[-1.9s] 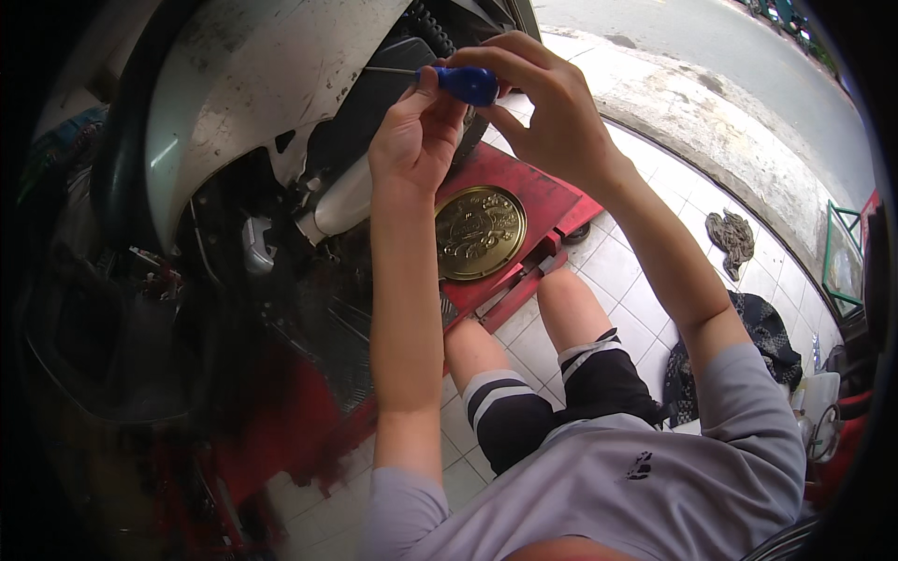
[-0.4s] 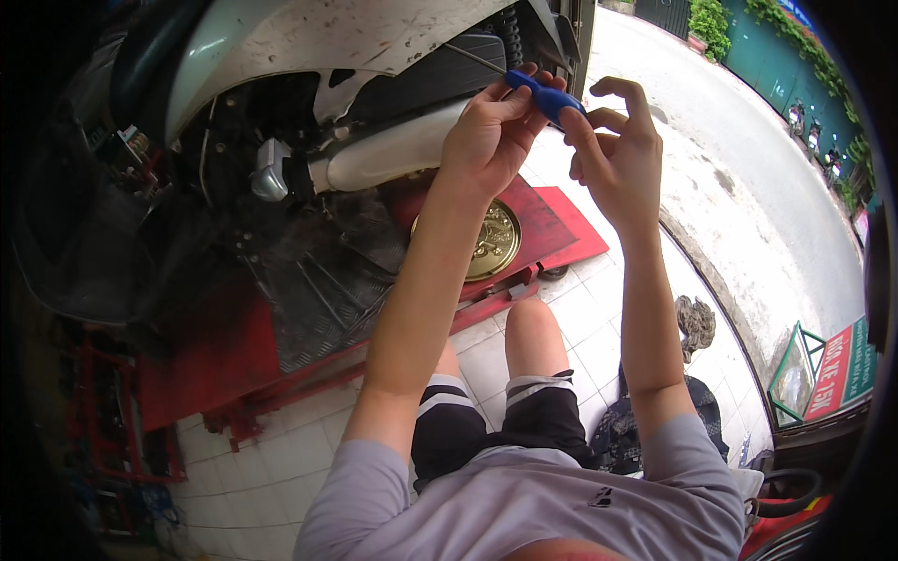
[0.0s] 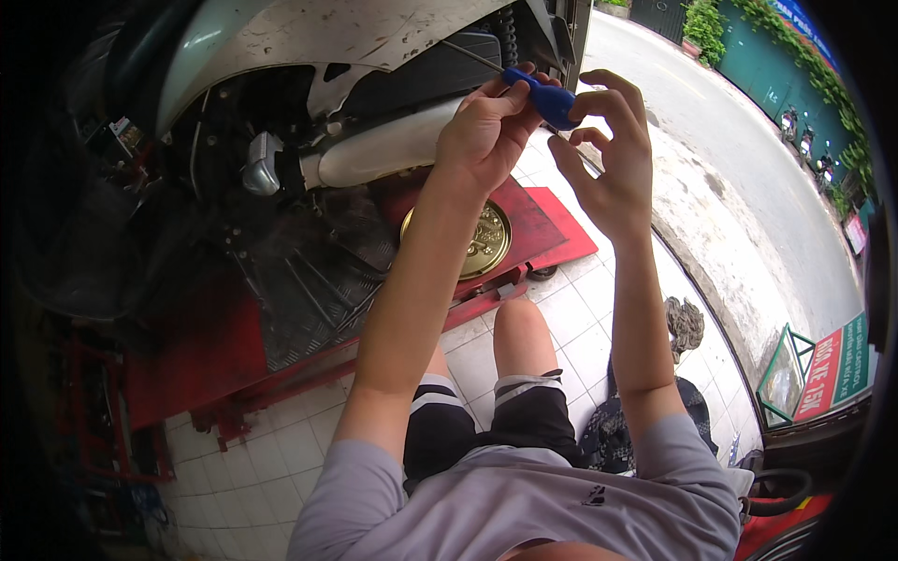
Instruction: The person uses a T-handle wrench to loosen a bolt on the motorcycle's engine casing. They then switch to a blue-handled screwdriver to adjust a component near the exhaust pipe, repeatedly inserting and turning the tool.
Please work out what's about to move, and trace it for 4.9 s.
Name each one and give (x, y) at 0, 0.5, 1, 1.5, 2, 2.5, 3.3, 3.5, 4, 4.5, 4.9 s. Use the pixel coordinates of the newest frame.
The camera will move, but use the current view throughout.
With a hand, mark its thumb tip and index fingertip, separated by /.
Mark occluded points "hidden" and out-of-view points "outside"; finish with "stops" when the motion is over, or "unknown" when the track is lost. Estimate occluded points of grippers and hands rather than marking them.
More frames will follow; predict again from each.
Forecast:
blue-handled screwdriver: (535, 93) (529, 96) (532, 88) (529, 94) (524, 96) (524, 97) (523, 91) (522, 100) (516, 104) (519, 98) (528, 99)
left hand: (512, 73)/(530, 68) (516, 88)/(523, 77) (518, 81)/(523, 77) (505, 77)/(521, 73) (504, 77)/(518, 78) (503, 78)/(522, 76) (507, 85)/(515, 70) (499, 78)/(515, 77) (498, 87)/(510, 85) (498, 85)/(510, 79) (467, 100)/(431, 63)
right hand: (561, 129)/(571, 97) (543, 128)/(564, 71) (548, 124)/(557, 82) (549, 130)/(566, 91) (547, 119)/(578, 71) (552, 120)/(566, 78) (566, 94)/(558, 92) (538, 127)/(565, 85) (516, 121)/(541, 74) (520, 106)/(546, 83) (532, 112)/(550, 93)

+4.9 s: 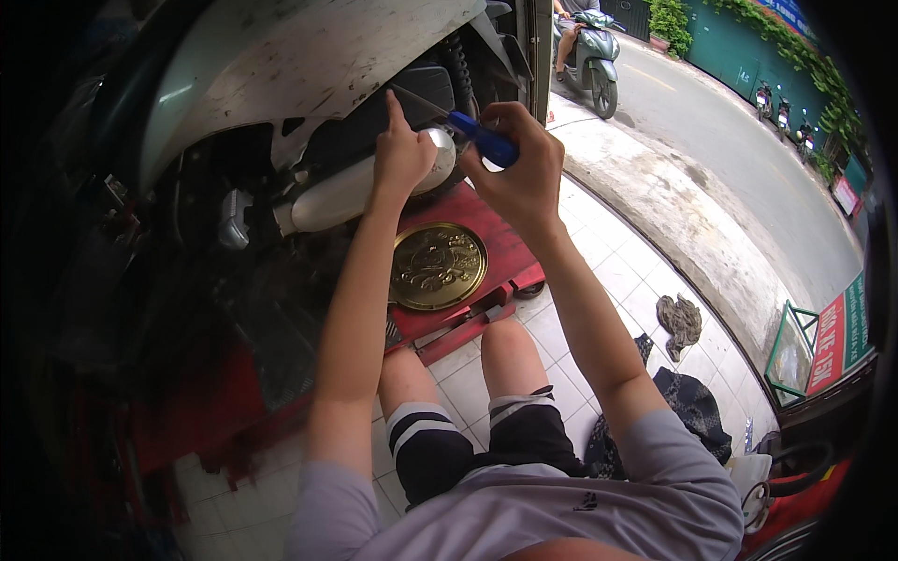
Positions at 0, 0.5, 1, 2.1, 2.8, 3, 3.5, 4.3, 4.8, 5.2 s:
blue-handled screwdriver: (467, 128) (476, 128) (473, 132) (483, 125) (477, 125) (478, 127) (479, 129) (552, 352) (563, 348) (514, 388)
left hand: (423, 134)/(386, 102) (405, 105)/(385, 95) (414, 107)/(388, 93) (418, 106)/(389, 92) (413, 106)/(383, 89) (407, 104)/(380, 90) (411, 105)/(379, 83) (438, 286)/(435, 277) (453, 349)/(452, 338) (447, 366)/(456, 359)
right hand: (473, 140)/(488, 118) (482, 136)/(493, 121) (480, 148)/(484, 128) (489, 131)/(503, 109) (488, 131)/(495, 108) (490, 130)/(496, 108) (497, 136)/(489, 129) (578, 357)/(566, 352) (590, 354)/(578, 344) (546, 395)/(531, 384)

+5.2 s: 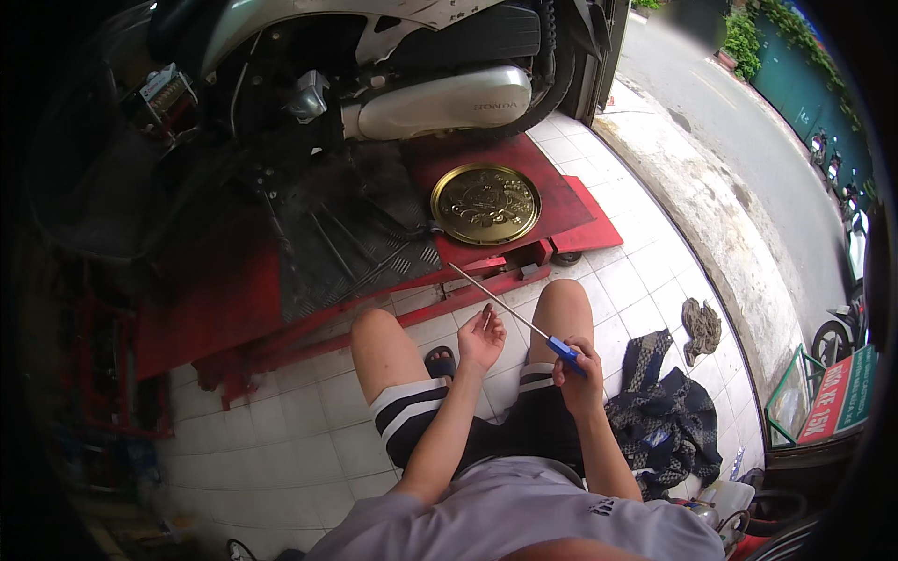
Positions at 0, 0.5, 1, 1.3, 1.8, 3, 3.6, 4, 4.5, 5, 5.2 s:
blue-handled screwdriver: (550, 341) (573, 189) (507, 89) (464, 67) (448, 70) (418, 62) (396, 106) (417, 89) (420, 77) (399, 86) (395, 94)
left hand: (480, 310)/(490, 304) (443, 152)/(449, 136) (514, 164)/(481, 83) (496, 157)/(452, 76) (449, 151)/(448, 76) (410, 101)/(453, 96) (402, 48)/(415, 69) (418, 54)/(410, 76) (428, 118)/(423, 89) (426, 127)/(386, 119) (401, 66)/(382, 59)
right hand: (582, 354)/(568, 341) (598, 230)/(602, 208) (528, 112)/(536, 96) (489, 88)/(488, 70) (478, 93)/(474, 73) (454, 97)/(426, 92) (409, 129)/(402, 90) (416, 145)/(443, 85) (407, 123)/(427, 63) (377, 143)/(400, 61) (382, 135)/(402, 64)

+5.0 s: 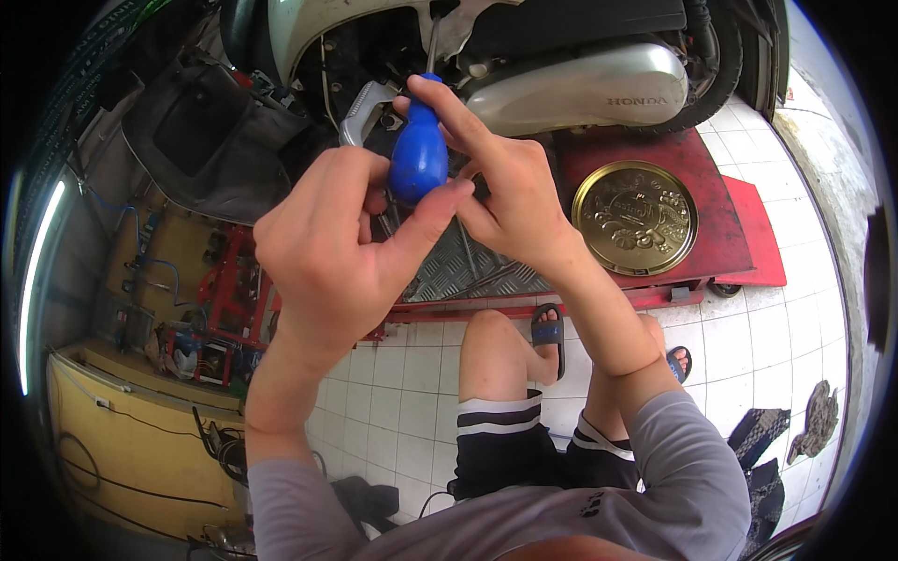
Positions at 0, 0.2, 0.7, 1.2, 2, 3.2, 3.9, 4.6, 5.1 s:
blue-handled screwdriver: (422, 119) (438, 120) (444, 127) (443, 129) (444, 128) (383, 95) (403, 67) (409, 58) (408, 52)
left hand: (450, 186)/(388, 185) (398, 103)/(380, 94) (430, 83)/(442, 73) (431, 86)/(456, 62) (423, 79)/(426, 84) (405, 116)/(338, 182) (466, 148)/(405, 110) (441, 139)/(405, 129) (396, 97)/(400, 101)
right hand: (427, 183)/(422, 80) (437, 170)/(430, 81) (442, 167)/(434, 87) (442, 172)/(432, 90) (444, 176)/(433, 92) (431, 197)/(413, 89) (444, 94)/(446, 56) (475, 66)/(459, 26) (488, 59)/outside

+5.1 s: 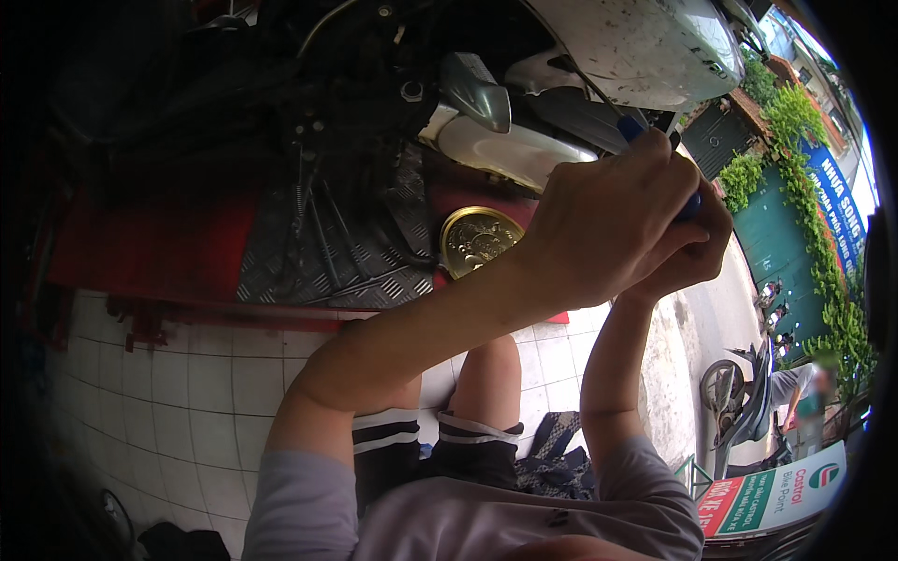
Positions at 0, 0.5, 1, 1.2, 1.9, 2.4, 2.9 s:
blue-handled screwdriver: (631, 130) (644, 144) (647, 151) (651, 147) (650, 164) (650, 170) (656, 158)
left hand: (694, 208)/(660, 184) (646, 133)/(649, 158) (648, 142)/(654, 152) (646, 135)/(662, 141) (646, 135)/(657, 143) (648, 144)/(654, 151) (640, 133)/(651, 135)
right hand: (654, 178)/(696, 169) (657, 190)/(687, 163) (670, 202)/(704, 191) (657, 193)/(703, 181) (649, 212)/(687, 188) (651, 215)/(684, 204) (654, 214)/(706, 185)

